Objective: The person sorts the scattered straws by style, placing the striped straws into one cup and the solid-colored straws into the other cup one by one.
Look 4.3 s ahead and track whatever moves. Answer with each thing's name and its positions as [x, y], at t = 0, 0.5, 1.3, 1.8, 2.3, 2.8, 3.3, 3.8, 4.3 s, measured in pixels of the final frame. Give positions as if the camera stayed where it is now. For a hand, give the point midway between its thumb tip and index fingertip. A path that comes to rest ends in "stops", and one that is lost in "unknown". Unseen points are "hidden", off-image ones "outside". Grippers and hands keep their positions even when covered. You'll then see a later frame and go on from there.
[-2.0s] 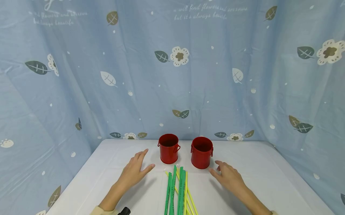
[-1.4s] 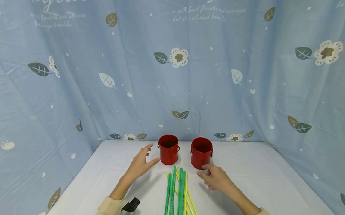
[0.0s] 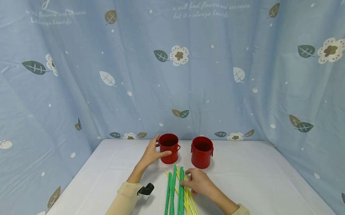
green wrapped straw: [182, 193] [182, 193] [189, 193] [192, 192] [193, 182] [191, 175] [186, 158] [182, 137] [180, 125]
right hand: [181, 182] [180, 182] [183, 186] [185, 181] [187, 165] [190, 156] [188, 142] [186, 125] [184, 116]

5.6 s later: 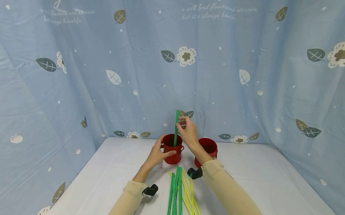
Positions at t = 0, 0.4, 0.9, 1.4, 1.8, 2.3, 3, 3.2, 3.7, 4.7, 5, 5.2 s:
green wrapped straw: [176, 132] [176, 135] [169, 135] stops
right hand: [176, 122] [175, 124] [177, 126] [180, 133] [181, 142] [180, 153] [180, 167] [179, 171] [178, 178] [179, 181] [180, 180] [179, 178]

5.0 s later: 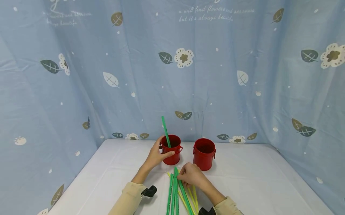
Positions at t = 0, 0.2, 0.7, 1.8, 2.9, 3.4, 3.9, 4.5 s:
green wrapped straw: [183, 191] [183, 191] [185, 187] [189, 184] [182, 148] [180, 133] [180, 124] [178, 130]
right hand: [178, 182] [177, 180] [178, 173] [183, 162] [180, 133] [180, 119] [181, 111] [178, 119]

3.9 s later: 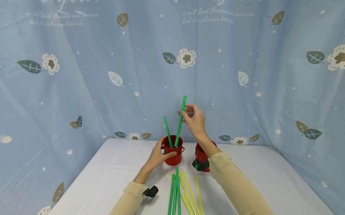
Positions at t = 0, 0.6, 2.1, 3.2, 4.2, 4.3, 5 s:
green wrapped straw: [181, 122] [179, 128] [172, 135] stops
right hand: [182, 109] [180, 118] [176, 132] [180, 154] [176, 177] [176, 179] [175, 187]

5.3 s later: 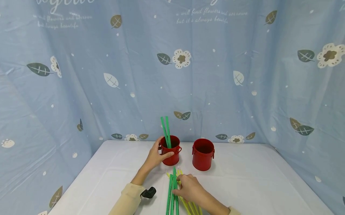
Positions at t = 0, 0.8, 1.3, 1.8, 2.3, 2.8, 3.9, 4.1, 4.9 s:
green wrapped straw: [176, 192] [174, 192] [177, 192] [180, 189] [181, 184] [179, 173] [179, 136] [180, 131] [179, 127]
right hand: [173, 191] [171, 195] [172, 190] [173, 179] [177, 170] [178, 155] [181, 124] [182, 120] [181, 116]

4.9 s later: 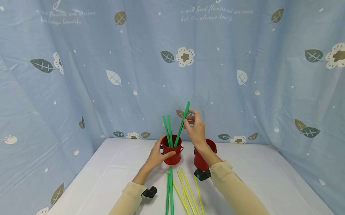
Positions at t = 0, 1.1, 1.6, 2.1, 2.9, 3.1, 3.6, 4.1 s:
green wrapped straw: [182, 126] [177, 135] [177, 136] [172, 135] stops
right hand: [185, 115] [177, 129] [177, 130] [178, 134] [174, 154] [173, 160] [172, 169] [170, 175]

